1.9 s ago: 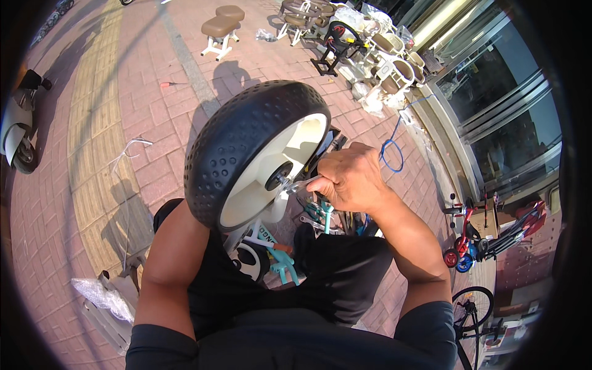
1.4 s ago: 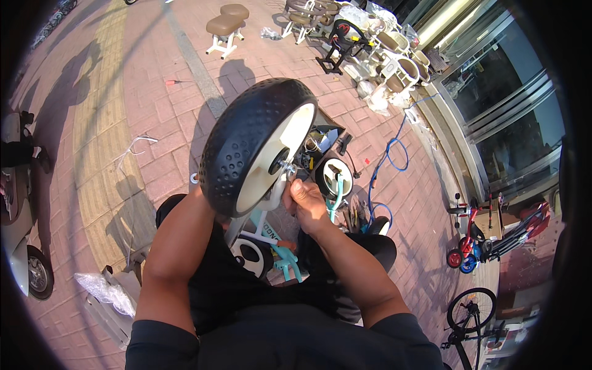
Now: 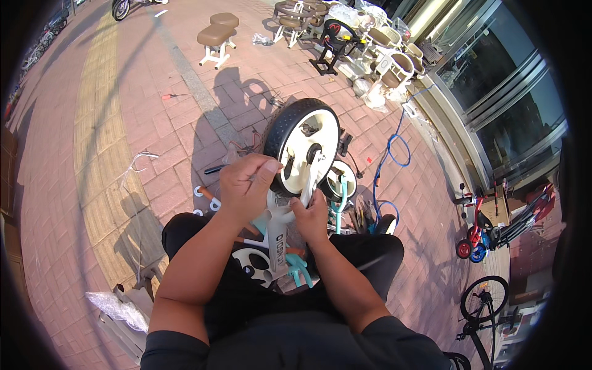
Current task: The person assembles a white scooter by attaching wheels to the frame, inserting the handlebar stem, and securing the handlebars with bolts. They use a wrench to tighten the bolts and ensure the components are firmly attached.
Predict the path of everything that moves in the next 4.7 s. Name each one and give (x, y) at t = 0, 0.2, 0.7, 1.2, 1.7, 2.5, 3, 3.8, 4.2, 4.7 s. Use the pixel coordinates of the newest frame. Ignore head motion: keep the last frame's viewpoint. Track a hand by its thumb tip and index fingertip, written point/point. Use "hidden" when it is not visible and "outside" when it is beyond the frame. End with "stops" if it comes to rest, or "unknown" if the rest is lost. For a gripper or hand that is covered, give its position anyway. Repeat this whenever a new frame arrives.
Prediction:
white bike frame with rear wheel: (294, 185) (290, 188) (280, 181) (283, 183) (282, 181) (284, 198) (258, 189) (264, 182) (270, 189) (266, 190)
small silver wrench: (317, 203) (334, 199) (337, 211) (300, 228) (299, 229) (296, 245) (310, 202) (303, 232) (330, 231) (326, 180)
left hand: (269, 160)/(272, 154) (258, 143)/(265, 140) (273, 163)/(277, 158) (272, 154)/(282, 156) (273, 155)/(283, 157) (277, 178)/(275, 159) (244, 163)/(252, 150) (247, 145)/(249, 137) (265, 155)/(266, 152) (266, 158)/(273, 154)
right hand: (292, 198)/(300, 193) (301, 205)/(304, 197) (296, 215)/(310, 195) (288, 223)/(293, 201) (289, 221)/(294, 201) (289, 238)/(284, 225) (313, 208)/(317, 204) (306, 200)/(288, 209) (367, 195)/(357, 188) (339, 162)/(360, 157)

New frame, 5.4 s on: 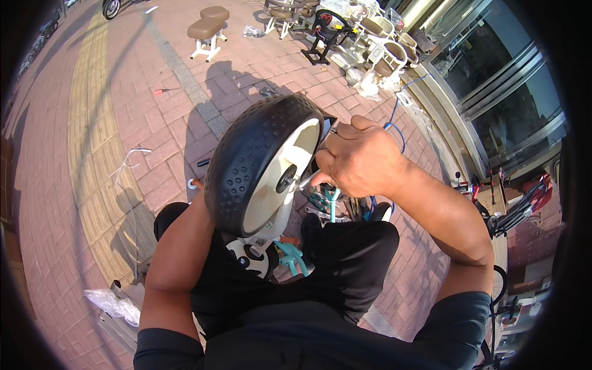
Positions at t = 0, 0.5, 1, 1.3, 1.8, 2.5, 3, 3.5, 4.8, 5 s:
white bike frame with rear wheel: (264, 185) (250, 184) (254, 168) (256, 170) (241, 168) (246, 167) (246, 148) (216, 120) (218, 123) (213, 110)
small silver wrench: (309, 179) (300, 190) (310, 174) (273, 217) (283, 214) (294, 223) (274, 165) hidden (287, 220) (287, 220)
white front fork with wheel: (381, 212) (381, 212) (381, 212) (381, 212) (381, 212) (381, 212) (381, 212) (381, 212) (377, 226) (375, 228)
left hand: (254, 142)/(269, 143) (235, 141)/(256, 151) (230, 128)/(252, 135) (231, 128)/(249, 130) (206, 130)/(222, 129) (202, 115)/(218, 112) (257, 151)/(263, 147) (190, 118)/(198, 119) (218, 112)/(224, 117) (214, 105)/(224, 103)
right hand: (317, 179)/(339, 164) (293, 180)/(300, 195) (300, 177)/(312, 187) (268, 222)/(270, 196) (274, 227)/(280, 206) (280, 250)/(280, 216) (265, 195)/(276, 176) (295, 229)/(301, 232) (360, 249)/(360, 247) (347, 256)/(347, 254)

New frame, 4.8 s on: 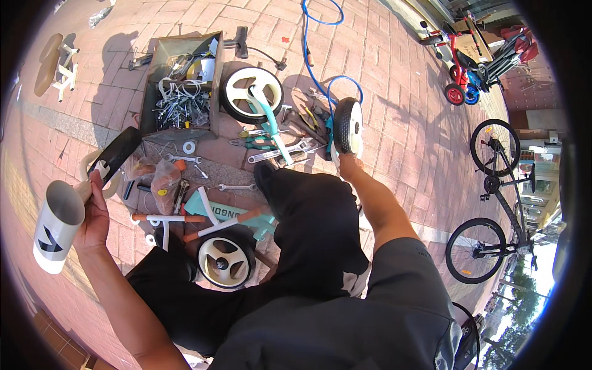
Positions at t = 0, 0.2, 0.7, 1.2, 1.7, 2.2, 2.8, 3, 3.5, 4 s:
white bike frame with rear wheel: (85, 190) (74, 185) (74, 179) hidden hidden hidden hidden hidden (48, 317) (102, 239)
white front fork with wheel: (348, 137) (347, 138) (345, 134) (326, 127) (157, 308) (136, 331) hidden outside (145, 304) (135, 279)
left hand: (74, 186)/(86, 173) (62, 192)/(71, 169) (65, 191)/(74, 160) (63, 202)/(58, 171) (55, 262)/(31, 233) (57, 256)/(34, 222) (70, 235)/(54, 195) (65, 230)/(58, 191) (71, 191)/(78, 186) (146, 186)/(149, 193)
right hand: (341, 163)/(340, 160) (330, 175)/(330, 172) (338, 168)/(332, 164) (324, 98)/(329, 81) (184, 242)/(182, 218) (171, 270)/(155, 243) (154, 306)/(120, 246) (143, 253)/(118, 226) (182, 251)/(171, 218) (205, 222)/(198, 195)

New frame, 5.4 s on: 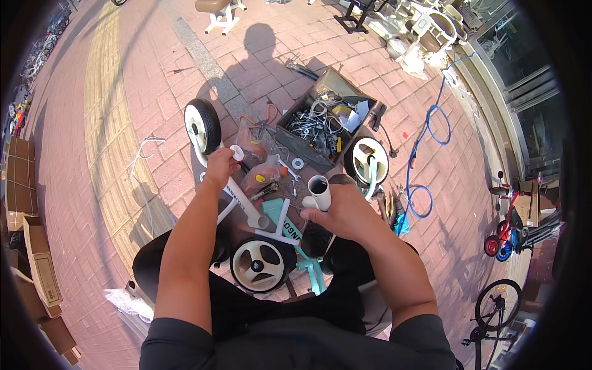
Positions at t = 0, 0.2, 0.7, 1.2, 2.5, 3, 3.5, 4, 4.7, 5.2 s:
white bike frame with rear wheel: (225, 180) (225, 180) (225, 180) (225, 180) (225, 180) (224, 178) (220, 154) (224, 133) (235, 140) (268, 163)
white front fork with wheel: (319, 215) (323, 216) (322, 225) (323, 219) (311, 197) (343, 195) (333, 206) (304, 240) (303, 231) (307, 245)
white plastic bushing ring: (236, 153) (285, 137) (315, 189) (310, 191) (331, 192) hidden hidden hidden hidden hidden
left hand: (231, 150)/(236, 151) (263, 137)/(278, 115) (294, 200)/(304, 155) (302, 202)/(309, 173) (310, 204)/(305, 189) (253, 201)/(249, 205) (244, 164)/(244, 167) (225, 119)/(245, 119) (236, 121)/(249, 127) (273, 148)/(285, 154)
right hand: (305, 215)/(317, 204) (305, 213)/(313, 197) (301, 219)/(311, 202) (300, 214)/(308, 203) (321, 185)/(317, 169) (346, 181)/(347, 173) (323, 192)/(325, 188) (279, 225)/(283, 217) (278, 217)/(283, 212) (277, 236)/(286, 217)

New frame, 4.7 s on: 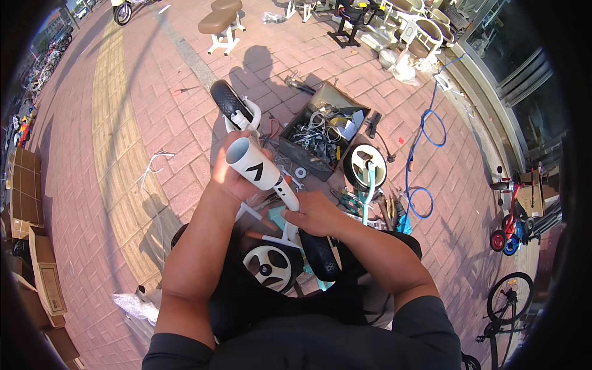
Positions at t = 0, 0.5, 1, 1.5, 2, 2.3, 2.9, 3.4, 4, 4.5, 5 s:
white bike frame with rear wheel: (245, 141) (273, 161) (279, 172) (281, 173) (281, 175) (281, 178) (273, 186) (269, 185) (247, 170) (252, 162) (283, 189)
white front fork with wheel: (307, 227) (312, 238) (305, 242) (310, 238) (313, 239) (308, 239) (288, 241) (287, 243) (277, 240) (279, 238) (287, 243)
white plastic bushing ring: (215, 211) (215, 211) (215, 211) (215, 211) (215, 211) (215, 211) (215, 211) (215, 211) (215, 211) (212, 204) (282, 176)
left hand: (244, 129)/(256, 134) (277, 152)/(287, 158) (286, 161)/(292, 168) (289, 164)/(297, 172) (290, 172)/(295, 182) (290, 173)/(299, 184) (289, 186)/(299, 209) (288, 190)/(301, 211) (225, 214)/(225, 215) (218, 204)/(213, 204) (275, 178)/(278, 169)
right hand: (284, 214)/(288, 210) (284, 230)/(291, 214) (302, 234)/(299, 220) (302, 226)/(303, 225) (306, 228)/(305, 227) (307, 228)/(301, 225) (293, 238)/(288, 227) (287, 216)/(290, 199) (294, 223)/(297, 210) (294, 229)/(296, 214) (287, 216)/(289, 206)

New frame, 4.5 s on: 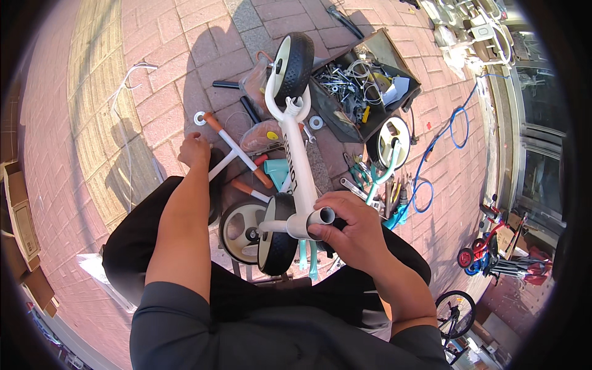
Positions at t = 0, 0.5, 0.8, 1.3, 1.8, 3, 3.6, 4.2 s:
white bike frame with rear wheel: (294, 143) (343, 219) (351, 213) (342, 247) stops
white front fork with wheel: (285, 228) (294, 237) (296, 241) (298, 251) (298, 251) (285, 231) (283, 239) (290, 264)
white plastic bushing ring: (196, 139) (331, 171) (342, 222) (338, 226) (336, 248) (320, 248) (312, 256) (313, 247)
left hand: (203, 137)/(197, 134) (302, 148)/(309, 134) (311, 195)/(321, 178) (302, 204)/(319, 193) (303, 227)/(313, 210) (283, 235)/(286, 221) (284, 240)/(284, 223) (287, 223)/(303, 224)
right hand: (312, 231)/(320, 208) (305, 207)/(309, 190) (302, 200)/(310, 187) (314, 221)/(324, 181) (317, 228)/(321, 202) (310, 237)/(305, 204) (307, 249)/(301, 217) (307, 245)/(298, 215)

